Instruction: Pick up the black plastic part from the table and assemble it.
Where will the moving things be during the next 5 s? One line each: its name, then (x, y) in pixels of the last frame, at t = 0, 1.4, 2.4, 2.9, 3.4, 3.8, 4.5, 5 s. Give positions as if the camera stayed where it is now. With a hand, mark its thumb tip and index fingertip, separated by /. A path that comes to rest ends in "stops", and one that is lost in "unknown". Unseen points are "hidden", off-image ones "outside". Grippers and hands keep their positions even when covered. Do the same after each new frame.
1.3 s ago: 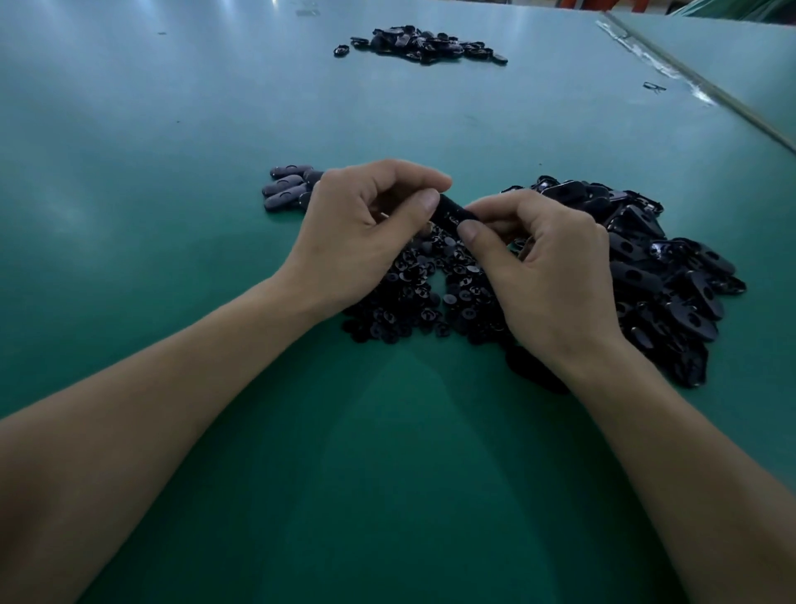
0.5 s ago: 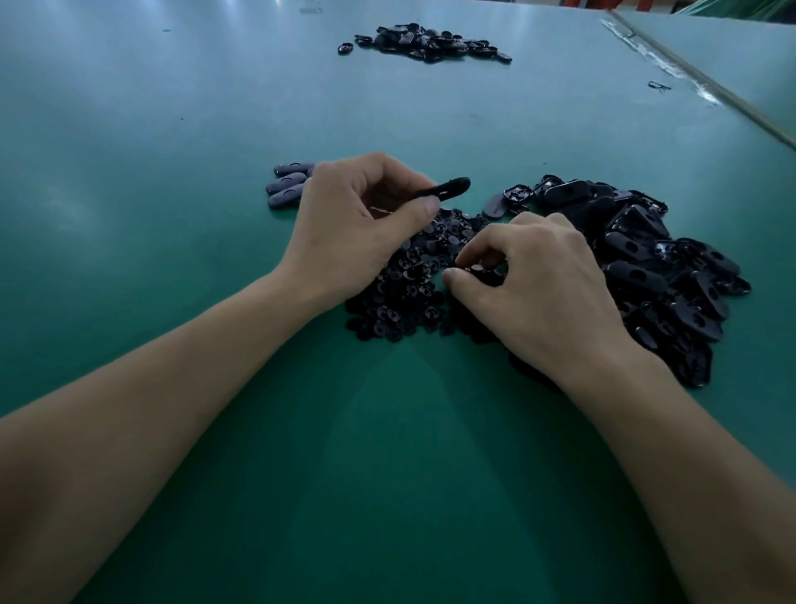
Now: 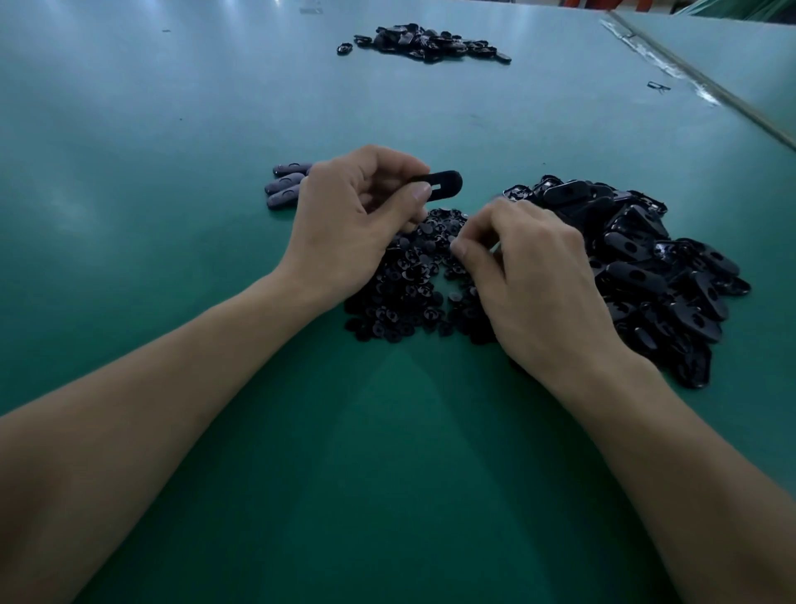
black oval plastic part: (434, 186) (451, 216) (451, 227) (448, 229) (432, 215) (449, 217) stops
left hand: (423, 191)/(425, 175) (437, 227)/(450, 195) (444, 237)/(458, 209) (441, 238)/(458, 210) (442, 226)/(449, 204) (449, 225)/(457, 198) (444, 232)/(449, 205) (445, 235)/(452, 209)
right hand: (456, 236)/(463, 247) (473, 217)/(465, 192) (467, 227)/(464, 221) (465, 233)/(462, 225) (463, 233)/(444, 208) (464, 228)/(454, 201) (460, 232)/(456, 212) (464, 228)/(460, 225)

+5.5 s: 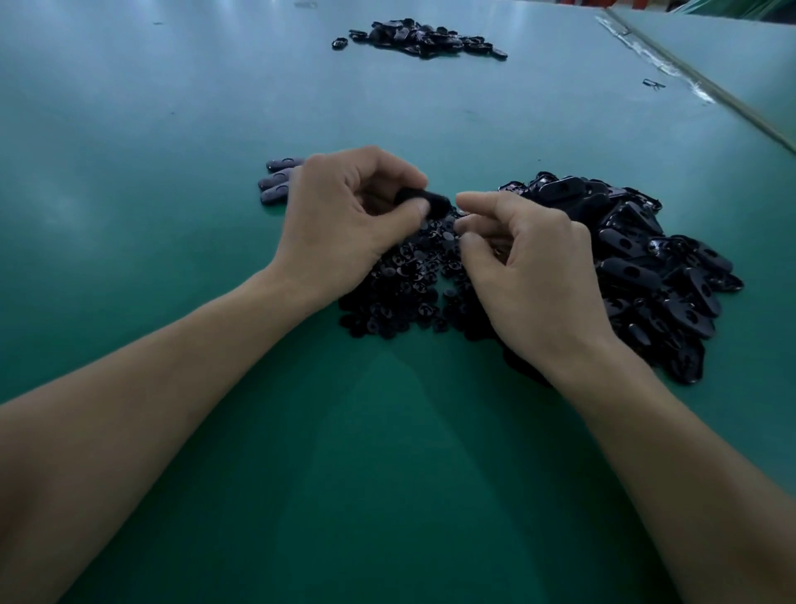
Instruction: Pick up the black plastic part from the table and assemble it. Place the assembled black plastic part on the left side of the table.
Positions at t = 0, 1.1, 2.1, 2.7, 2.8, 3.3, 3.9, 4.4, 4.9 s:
black oval plastic part: (424, 202) hidden (305, 196) stops
black oval plastic part: hidden (512, 220) (459, 205) (426, 188) (420, 188) (425, 204) (437, 200) (445, 204) (447, 215)
left hand: (420, 203)/(424, 184) (359, 149)/(359, 155) (443, 201)/(451, 185) (440, 190)/(435, 177) (438, 187)/(424, 177) (430, 185)/(424, 171) (426, 198)/(427, 181) (433, 210)/(434, 187) (437, 224)/(446, 201)
right hand: (473, 231)/(454, 196) (492, 206)/(493, 210) (473, 210)/(469, 188) (451, 250)/(466, 251) (458, 249)/(468, 255) (463, 237)/(463, 249) (473, 224)/(461, 204) (468, 208)/(466, 203) (464, 214)/(459, 206)

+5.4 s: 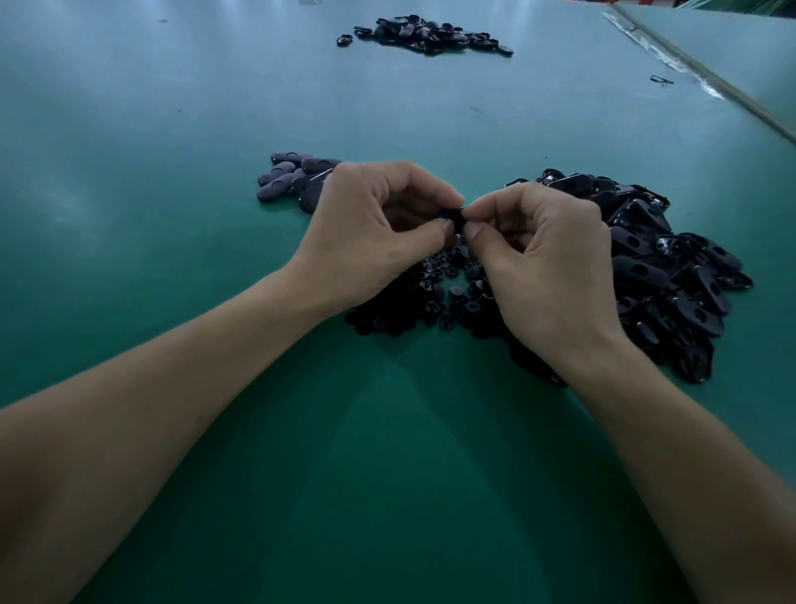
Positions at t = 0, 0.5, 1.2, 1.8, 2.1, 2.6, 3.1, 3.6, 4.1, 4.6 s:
black oval plastic part: (451, 219) (447, 219) (453, 210) (455, 210) (455, 212) (453, 211) (447, 214) (360, 161) (334, 182) hidden
left hand: (444, 229)/(457, 206) (446, 228)/(467, 203) (446, 217)/(456, 191) (450, 221)/(458, 199) (447, 226)/(460, 201) (448, 224)/(458, 201) (445, 223)/(459, 202) (355, 147)/(362, 135) (350, 171)/(344, 155) (451, 193)/(445, 195)
right hand: (467, 220)/(461, 212) (467, 222)/(463, 214) (463, 224)/(455, 192) (466, 217)/(461, 201) (464, 218)/(460, 209) (462, 219)/(461, 205) (463, 221)/(456, 204) (536, 238)/(546, 227) (541, 233)/(544, 219) (513, 206)/(509, 187)

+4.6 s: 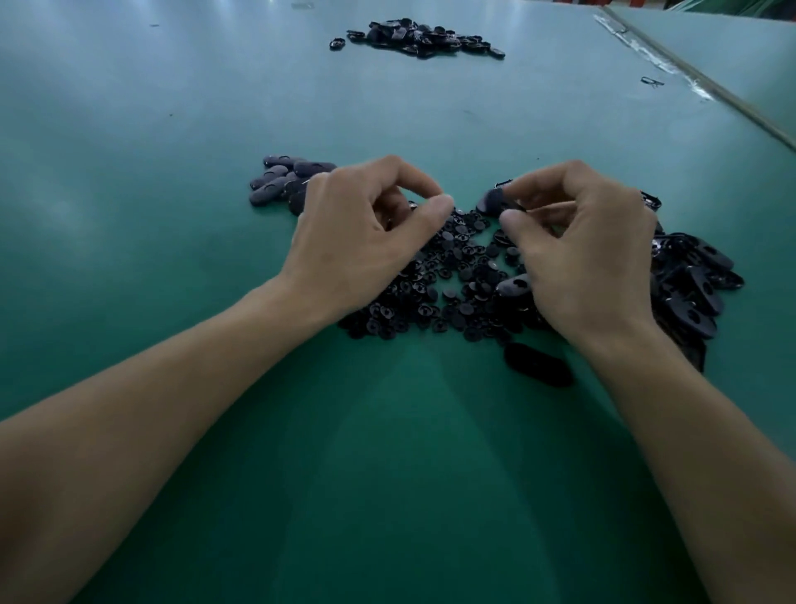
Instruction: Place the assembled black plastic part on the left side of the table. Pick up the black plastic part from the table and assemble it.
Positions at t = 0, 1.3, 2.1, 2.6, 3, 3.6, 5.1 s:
black oval plastic part: (505, 202) (443, 206) (419, 189) (423, 196) (425, 195) (445, 212) (445, 218)
left hand: (444, 195)/(438, 197) (459, 213)/(457, 197) (438, 192)/(437, 168) (420, 179)/(421, 159) (412, 180)/(420, 168) (435, 213)/(442, 192) (439, 226)/(453, 203)
right hand: (506, 208)/(502, 189) (471, 205)/(470, 183) (454, 250)/(449, 247) (456, 231)/(452, 234) (464, 239)/(448, 220) (462, 223)/(462, 201) (459, 227)/(469, 220)

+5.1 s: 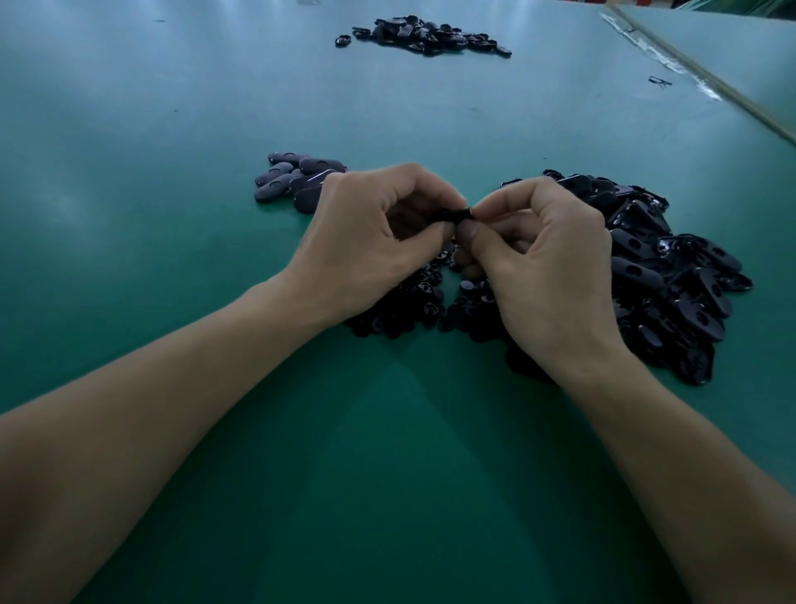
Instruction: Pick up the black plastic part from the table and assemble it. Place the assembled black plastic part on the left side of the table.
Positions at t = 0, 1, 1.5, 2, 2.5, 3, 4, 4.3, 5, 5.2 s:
black oval plastic part: (451, 215) (453, 213) (452, 222) (440, 208) (350, 185) (327, 181) hidden hidden hidden hidden
black oval plastic part: hidden hidden hidden hidden hidden hidden (468, 211) (469, 199) (441, 188) (430, 186)
left hand: (445, 224)/(460, 201) (448, 232)/(454, 208) (451, 238)/(459, 215) (435, 207)/(441, 190) (355, 164)/(353, 163) (352, 174)/(353, 159) (451, 206)/(456, 190) (449, 214)/(456, 187) (450, 199)/(453, 183) (445, 190)/(441, 179)
right hand: (466, 225)/(476, 218) (468, 222)/(464, 205) (469, 228)/(462, 220) (492, 213)/(472, 195) (529, 238)/(539, 236) (524, 232)/(529, 222) (459, 218)/(467, 199) (479, 201)/(484, 183) (469, 233)/(467, 227) (452, 250)/(459, 253)

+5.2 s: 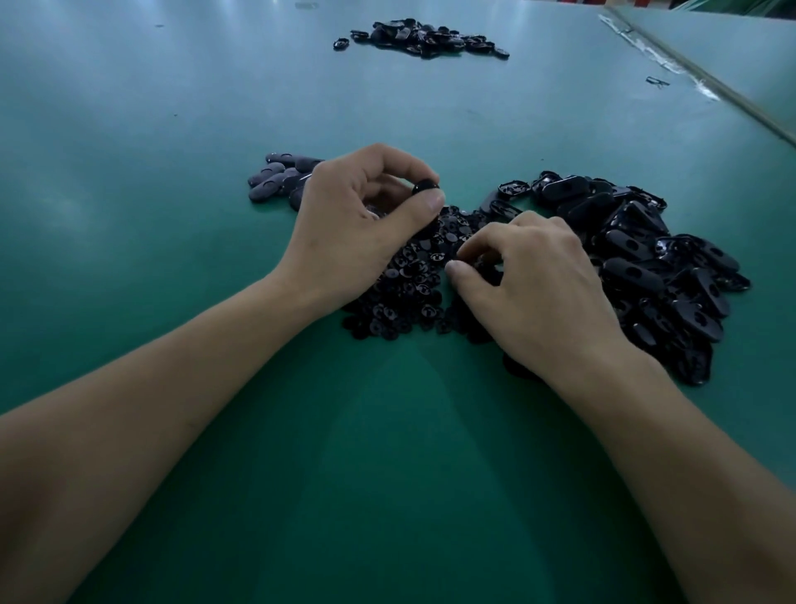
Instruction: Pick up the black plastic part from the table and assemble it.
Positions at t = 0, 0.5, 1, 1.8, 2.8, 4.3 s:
black oval plastic part: (425, 189) (433, 208) (443, 213) (446, 216) (427, 209) (449, 218)
left hand: (440, 194)/(436, 183) (435, 199)/(429, 183) (442, 214)/(443, 195) (437, 226)/(446, 202) (445, 220)/(448, 195) (449, 234)/(452, 206)
right hand: (449, 253)/(455, 255) (480, 219)/(475, 220) (466, 217)/(455, 213) (464, 217)/(463, 206) (463, 221)/(445, 203) (467, 226)/(460, 221)

